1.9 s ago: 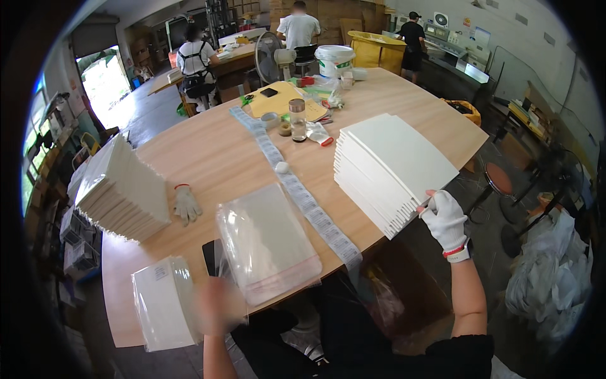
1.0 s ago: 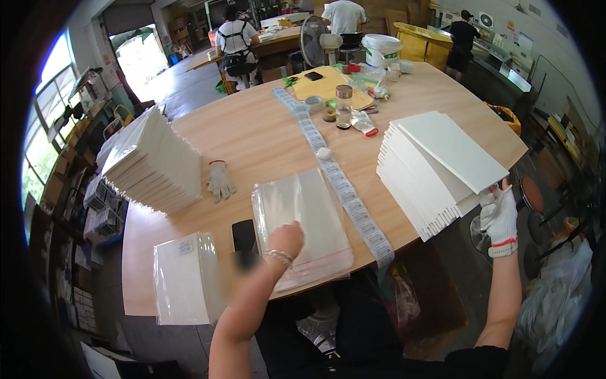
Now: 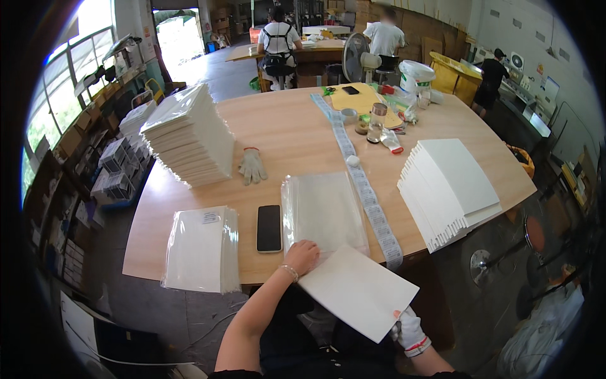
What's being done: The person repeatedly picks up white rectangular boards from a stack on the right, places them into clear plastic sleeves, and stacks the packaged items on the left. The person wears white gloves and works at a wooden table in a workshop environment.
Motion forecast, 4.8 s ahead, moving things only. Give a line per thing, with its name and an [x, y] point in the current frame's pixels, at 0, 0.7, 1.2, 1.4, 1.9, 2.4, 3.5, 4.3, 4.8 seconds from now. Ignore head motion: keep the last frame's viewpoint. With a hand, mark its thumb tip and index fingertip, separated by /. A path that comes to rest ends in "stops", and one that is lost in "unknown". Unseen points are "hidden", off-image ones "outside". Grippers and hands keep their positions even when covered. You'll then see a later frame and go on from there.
white rectangular board: [358, 292] [358, 284] [338, 240] [339, 238] [338, 240] [334, 241] [333, 251] [336, 256] [336, 256]
clear plastic sleeve: [325, 216] [325, 224] [338, 244] [338, 243] [338, 244] [334, 246] [333, 251] [336, 256] [336, 256]
small barcode label: hidden hidden hidden hidden hidden hidden hidden [394, 269] [369, 237]
left hand: [314, 255]/[313, 251] [338, 274]/[343, 272] [343, 295]/[344, 290] [340, 292]/[341, 288] [310, 296]/[321, 297] [303, 295]/[311, 298] [301, 288]/[304, 290] [383, 264]/[379, 271] [374, 275]/[374, 273]
right hand: [397, 309]/[390, 305] [386, 316]/[383, 317] [356, 279]/[352, 278] [356, 279]/[352, 277] [318, 298]/[322, 297] [439, 293]/[440, 292] [373, 276]/[376, 276] [405, 271]/[401, 264] [382, 232]/[380, 231]

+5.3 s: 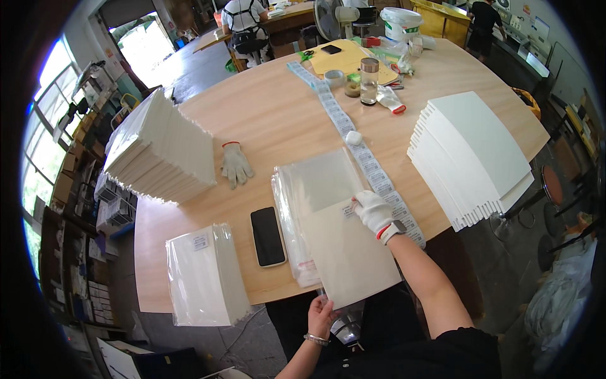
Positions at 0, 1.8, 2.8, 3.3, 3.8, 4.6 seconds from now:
white rectangular board: [350, 252] [195, 275] stops
white rectangular board: [479, 140] [487, 140] [496, 139] [388, 283] [384, 272] [351, 229]
clear plastic sleeve: [350, 252] [195, 275] stops
clear plastic sleeve: [317, 183] [317, 183] [330, 212] [326, 210] [330, 208] [351, 235]
small barcode label: [349, 210] [199, 238] stops
left hand: [328, 303]/[324, 297] [229, 296]/[223, 286] [325, 255]/[322, 251] [319, 250]/[317, 243] [341, 261]/[341, 258] [360, 291]/[361, 283]
right hand: [354, 205]/[355, 197] [507, 197]/[515, 182] [524, 186]/[519, 177] [423, 315]/[416, 310] [410, 311]/[400, 314] [364, 279]/[358, 281]

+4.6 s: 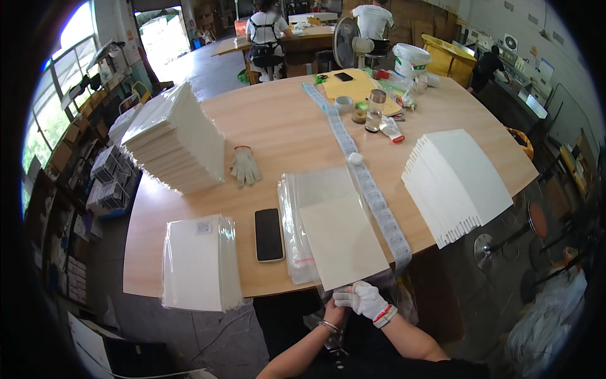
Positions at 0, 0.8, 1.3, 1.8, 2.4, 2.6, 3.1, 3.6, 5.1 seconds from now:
white rectangular board: [344, 241] [336, 243] [336, 243] [335, 250] [338, 258] [339, 260] [339, 260] [338, 259] [190, 259]
clear plastic sleeve: [344, 244] [337, 248] [338, 248] [335, 250] [338, 258] [339, 260] [339, 260] [338, 259] [190, 259]
long strip of barcode labels: [366, 184] [366, 184] [366, 184] [366, 184] [369, 189] [368, 193] [373, 197] [371, 190] [371, 190]
small barcode label: hidden hidden hidden hidden hidden hidden [411, 271] [344, 224] [204, 222]
left hand: [346, 300]/[347, 293] [310, 300]/[322, 301] [314, 300]/[315, 291] [311, 293]/[308, 299] [309, 296]/[305, 290] [353, 285]/[354, 282] [400, 265]/[394, 273] [316, 304]/[315, 296] [166, 290]/[163, 278]
right hand: [353, 285]/[346, 286] [427, 268]/[424, 271] [382, 283]/[382, 275] [378, 274]/[384, 276] [406, 262]/[411, 264] [406, 267]/[406, 267] [419, 274]/[420, 267] [354, 215]/[352, 215] [219, 283]/[215, 276]

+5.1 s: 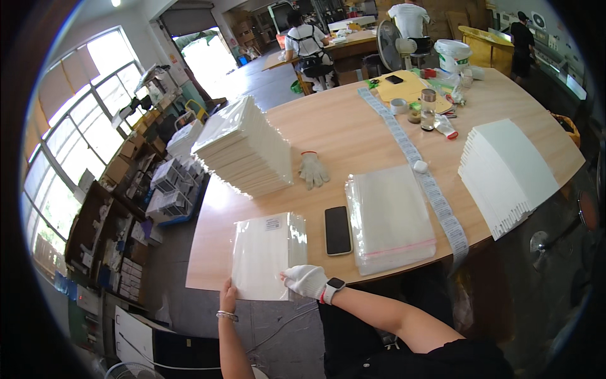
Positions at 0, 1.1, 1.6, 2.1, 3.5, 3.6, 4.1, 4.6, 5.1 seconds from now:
white rectangular board: [516, 162] [519, 156] [451, 273] [434, 277] [408, 234] [407, 233] [407, 235] [404, 235] [403, 242]
clear plastic sleeve: [391, 217] [393, 216] [389, 216] [391, 211] [409, 238] [408, 238] stops
left hand: [232, 286]/[230, 276] [381, 256]/[380, 245] [380, 249]/[377, 248] [376, 243]/[371, 245] [387, 291]/[395, 291] [386, 291]/[395, 292] [377, 291]/[388, 294] [379, 293]/[382, 284] [374, 284]/[371, 290]
right hand: [289, 276]/[285, 271] [554, 177]/[549, 181] [494, 285]/[491, 272] [463, 299]/[458, 296] [413, 291]/[414, 290] [400, 292]/[403, 290] [528, 249]/[524, 250] [442, 271]/[441, 264] [440, 265]/[444, 268]

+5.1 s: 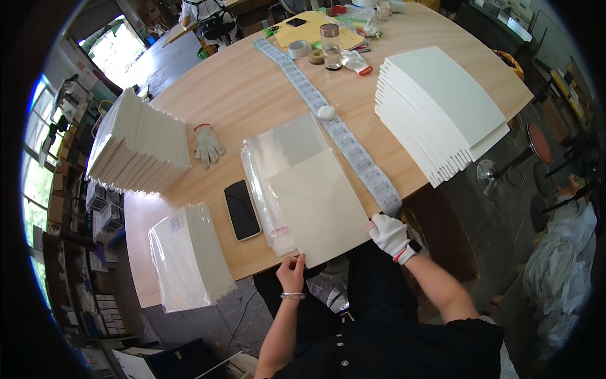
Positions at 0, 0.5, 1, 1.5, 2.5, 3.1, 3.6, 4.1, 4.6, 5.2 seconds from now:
white rectangular board: [318, 207] [323, 218] [319, 216] [319, 216] [319, 216] [319, 216] [319, 216] [322, 219] [311, 223] [176, 265]
clear plastic sleeve: [318, 207] [323, 218] [319, 216] [319, 216] [319, 216] [319, 216] [319, 216] [322, 219] [311, 223] [176, 265]
long strip of barcode labels: [339, 133] [340, 134] [344, 142] stops
small barcode label: hidden hidden hidden hidden hidden [397, 212] [340, 186] [321, 176] [312, 181] [170, 229]
left hand: [301, 256]/[300, 262] [297, 265]/[300, 265] [379, 213]/[380, 218] [384, 206]/[380, 214] [385, 209]/[376, 219] [387, 209]/[381, 218] [336, 251]/[328, 238] [313, 273]/[312, 269] [303, 267]/[295, 252] [171, 295]/[167, 284]
right hand: [369, 224]/[376, 225] [399, 211]/[406, 211] [405, 215]/[399, 203] [414, 231]/[417, 218] [429, 234]/[430, 230] [410, 223]/[411, 218] [352, 178]/[350, 177] [326, 170]/[328, 165] [364, 226]/[365, 213] [205, 274]/[199, 267]

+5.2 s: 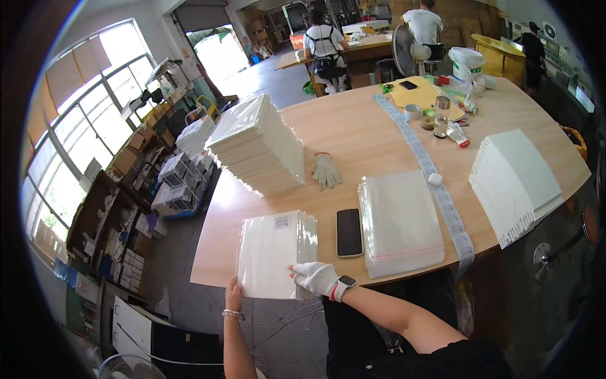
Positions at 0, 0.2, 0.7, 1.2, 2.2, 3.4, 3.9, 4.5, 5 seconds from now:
white rectangular board: [525, 168] [525, 168] [527, 167] [524, 160] [439, 280] [415, 241] [413, 241] [412, 242] [408, 239]
clear plastic sleeve: [401, 222] [401, 222] [401, 222] [401, 222] [398, 215] [414, 246] [413, 246] [411, 248] [405, 245]
left hand: [235, 282]/[234, 272] [224, 281]/[217, 272] [287, 284]/[281, 270] [384, 266]/[387, 257] [390, 248]/[389, 242] [415, 300]/[417, 295] [391, 296]/[398, 295] [381, 295]/[392, 300] [387, 297]/[392, 290]
right hand: [292, 274]/[287, 266] [320, 270]/[314, 264] [540, 212]/[546, 201] [560, 190]/[553, 199] [468, 305]/[462, 303] [423, 282]/[415, 280] [411, 296]/[414, 295] [496, 293]/[494, 293] [448, 275]/[447, 273]

